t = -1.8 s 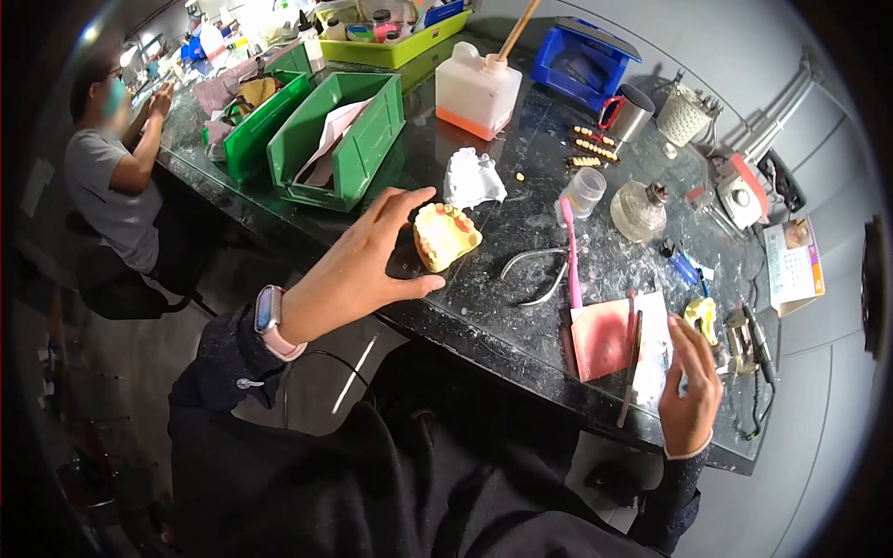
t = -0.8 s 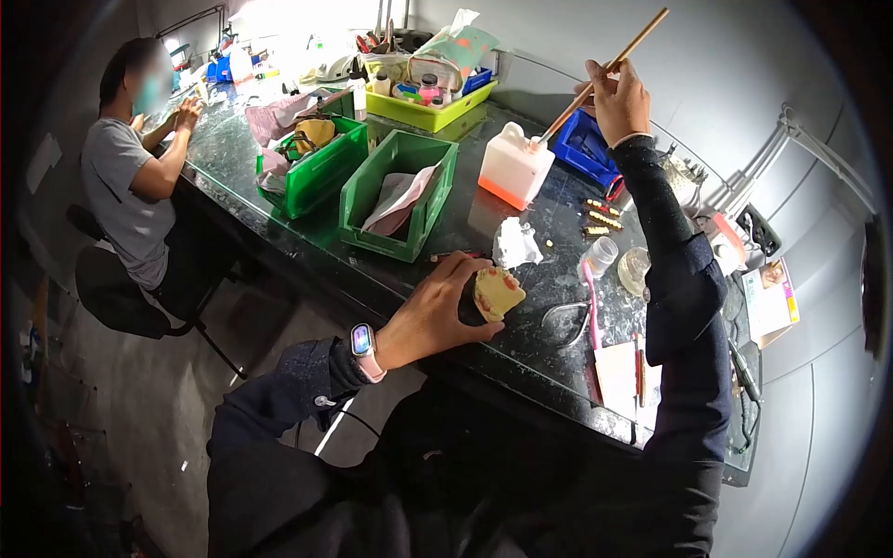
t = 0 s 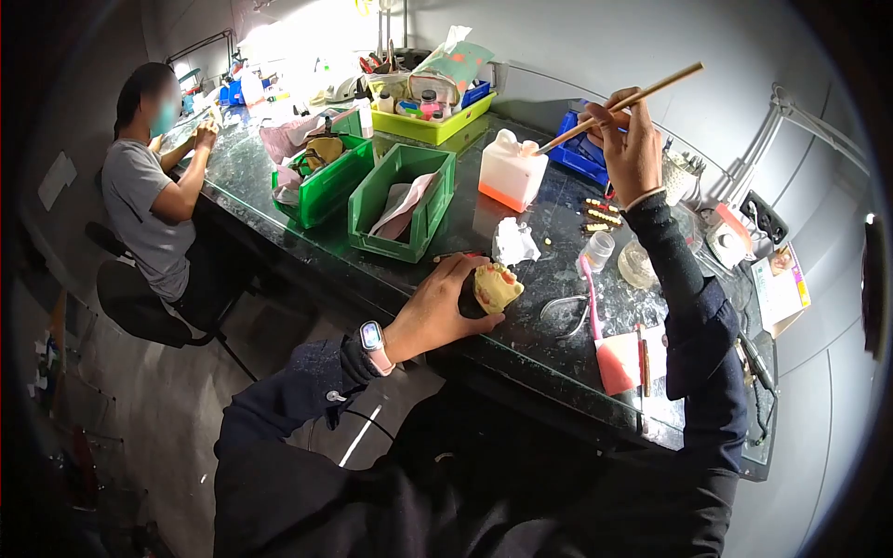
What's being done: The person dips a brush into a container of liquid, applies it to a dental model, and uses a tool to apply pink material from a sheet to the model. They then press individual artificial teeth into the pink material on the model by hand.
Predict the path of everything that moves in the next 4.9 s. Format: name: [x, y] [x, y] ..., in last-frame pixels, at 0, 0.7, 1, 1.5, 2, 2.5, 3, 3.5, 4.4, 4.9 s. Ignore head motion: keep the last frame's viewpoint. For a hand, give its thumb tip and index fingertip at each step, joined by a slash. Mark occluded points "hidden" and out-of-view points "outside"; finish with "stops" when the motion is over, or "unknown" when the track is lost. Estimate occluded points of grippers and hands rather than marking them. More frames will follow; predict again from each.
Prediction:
yellow dental model: [497, 287] [497, 288] [496, 288] [496, 289] [495, 291] [481, 288] [489, 305] [498, 316] [498, 320] [509, 322]
long wooden brush: [614, 110] [591, 220] [588, 212] [599, 218] [597, 227] [654, 203] [658, 309] [656, 322] [661, 341] [658, 349]
left hand: [497, 317]/[489, 260] [498, 316]/[487, 261] [498, 318]/[490, 260] [497, 317]/[490, 260] [497, 319]/[493, 261] [489, 321]/[481, 262] [501, 358]/[502, 261] [512, 372]/[520, 271] [518, 377]/[520, 272] [537, 374]/[535, 277]
right hand: [595, 106]/[606, 103] [565, 207]/[584, 205] [561, 196]/[576, 180] [577, 196]/[590, 192] [574, 205]/[581, 194] [657, 215]/[663, 193] [732, 326]/[739, 312] [727, 346]/[739, 328] [737, 358]/[745, 342] [706, 369]/[726, 361]

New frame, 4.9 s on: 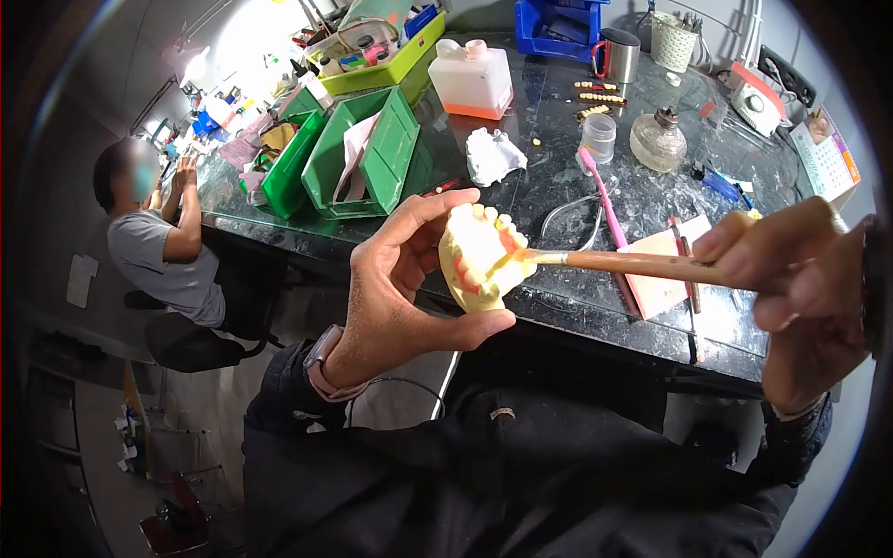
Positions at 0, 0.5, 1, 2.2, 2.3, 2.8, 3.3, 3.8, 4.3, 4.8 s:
yellow dental model: [484, 257] [481, 248] [489, 240] [503, 249] [535, 262] [659, 259] [673, 254] [674, 256] [673, 257] [677, 227]
long wooden brush: [677, 268] [671, 249] outside outside stops
wax knife with brown handle: [692, 286] [692, 286] [692, 286] [692, 286] [692, 286] [705, 282] [718, 290] [717, 283] [714, 280] [723, 273]
pink wax sheet: [667, 276] [667, 276] [667, 276] [667, 276] [667, 276] [667, 276] [667, 276] [667, 276] [676, 262] [675, 260]
left hand: [507, 326]/[478, 195] [506, 318]/[474, 190] [506, 290]/[478, 206] [512, 304]/[497, 208] [536, 318]/[539, 218] [650, 302]/[670, 236] [664, 291]/[681, 237] [664, 293]/[684, 238] [663, 295]/[686, 239] [668, 270]/[684, 203]
right hand: [761, 306]/[794, 294] [787, 287]/[805, 264] unknown

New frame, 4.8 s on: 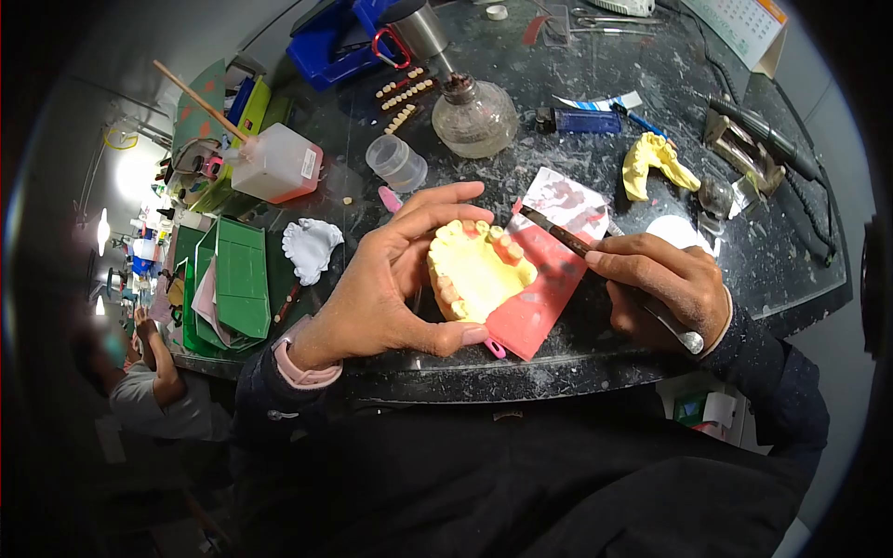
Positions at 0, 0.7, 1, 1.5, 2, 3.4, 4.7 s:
yellow dental model: [479, 269] [365, 181] [336, 182] [333, 191] [336, 190] [347, 187] [371, 201]
wax knife with brown handle: [606, 268] [538, 49] [546, 76] [553, 72] [555, 79] [550, 80] [493, 206]
left hand: [474, 342]/[490, 218] [400, 229]/[345, 129] [375, 225]/[313, 143] [369, 231]/[317, 152] [375, 230]/[319, 150] [382, 221]/[327, 156] [422, 254]/[348, 170]
right hand: [621, 287]/[598, 260] [534, 60]/[510, 31] [551, 88]/[526, 65] [577, 89]/[553, 66] [583, 96]/[552, 69] [583, 100]/[551, 73] [523, 232]/[482, 210]

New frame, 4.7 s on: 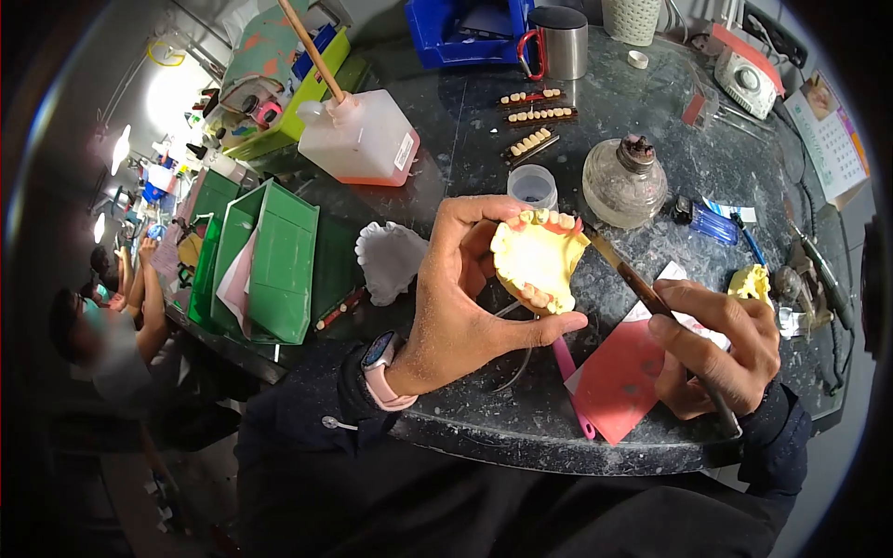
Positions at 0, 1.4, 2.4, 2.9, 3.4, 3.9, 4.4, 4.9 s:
yellow dental model: [539, 259] [532, 256] [530, 256] [530, 257] [531, 255] [538, 250] [517, 229] [496, 240]
wax knife with brown handle: [666, 318] [690, 305] [686, 304] [686, 304] [692, 304] [736, 196] [730, 209] [729, 213]
left hand: [575, 339]/[521, 209] [546, 324]/[516, 183] unknown
right hand: [679, 351]/[668, 327] [715, 350]/[709, 318] [709, 350]/[702, 321] [706, 350]/[698, 322] [716, 352]/[710, 319] [749, 226]/[740, 190] [738, 234]/[730, 204] [734, 229]/[728, 213]

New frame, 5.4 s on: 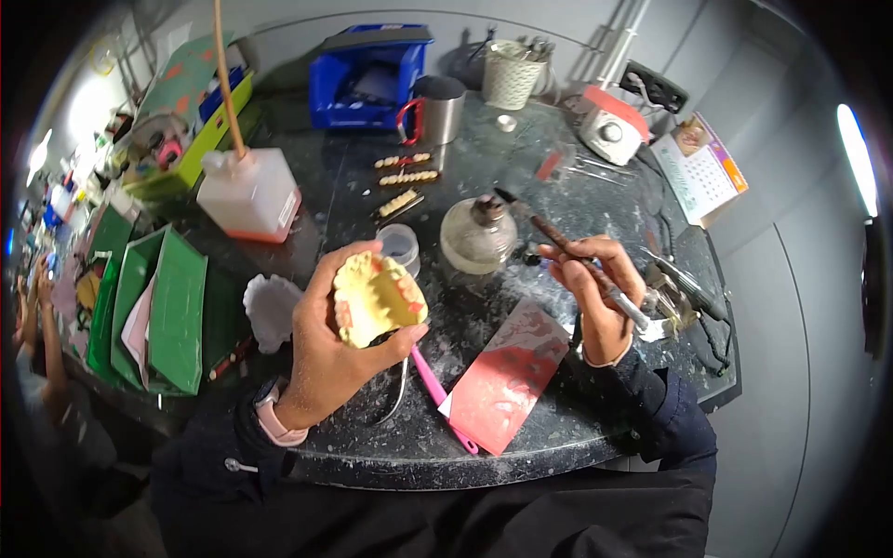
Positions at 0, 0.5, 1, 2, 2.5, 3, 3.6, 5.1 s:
wax knife with brown handle: [575, 255] [588, 265] [572, 250] [570, 252] [563, 250] [563, 256] [560, 254] [517, 345]
right hand: [572, 265]/[569, 251] [575, 267]/[570, 253] [575, 263]/[572, 251] [578, 265]/[569, 243] [574, 266]/[563, 249] [562, 270]/[561, 248] [562, 270]/[560, 248] [531, 366]/[513, 363]

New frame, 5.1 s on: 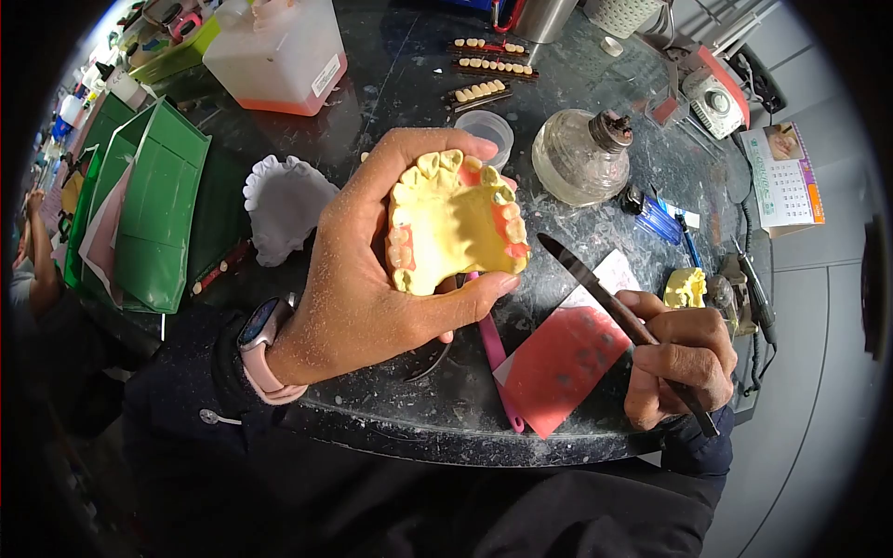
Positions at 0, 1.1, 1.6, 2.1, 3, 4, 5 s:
yellow dental model: [455, 223] [458, 230] [608, 384] [595, 352] [590, 352] [593, 359] [616, 325]
wax knife with brown handle: [631, 324] [731, 297] [655, 410] [656, 406] [665, 400] [655, 398] [659, 393]
left hand: [495, 285]/[478, 143] [498, 285]/[480, 147] [599, 430]/[647, 343] [584, 395]/[619, 324] [578, 394]/[612, 329] [580, 402]/[618, 335] [605, 377]/[651, 287]
right hand: [634, 353]/[629, 351] [720, 327]/[747, 324] [644, 428]/[666, 414] [647, 422]/[664, 406] [657, 412]/[673, 402] [652, 414]/[666, 396] [653, 415]/[674, 393]

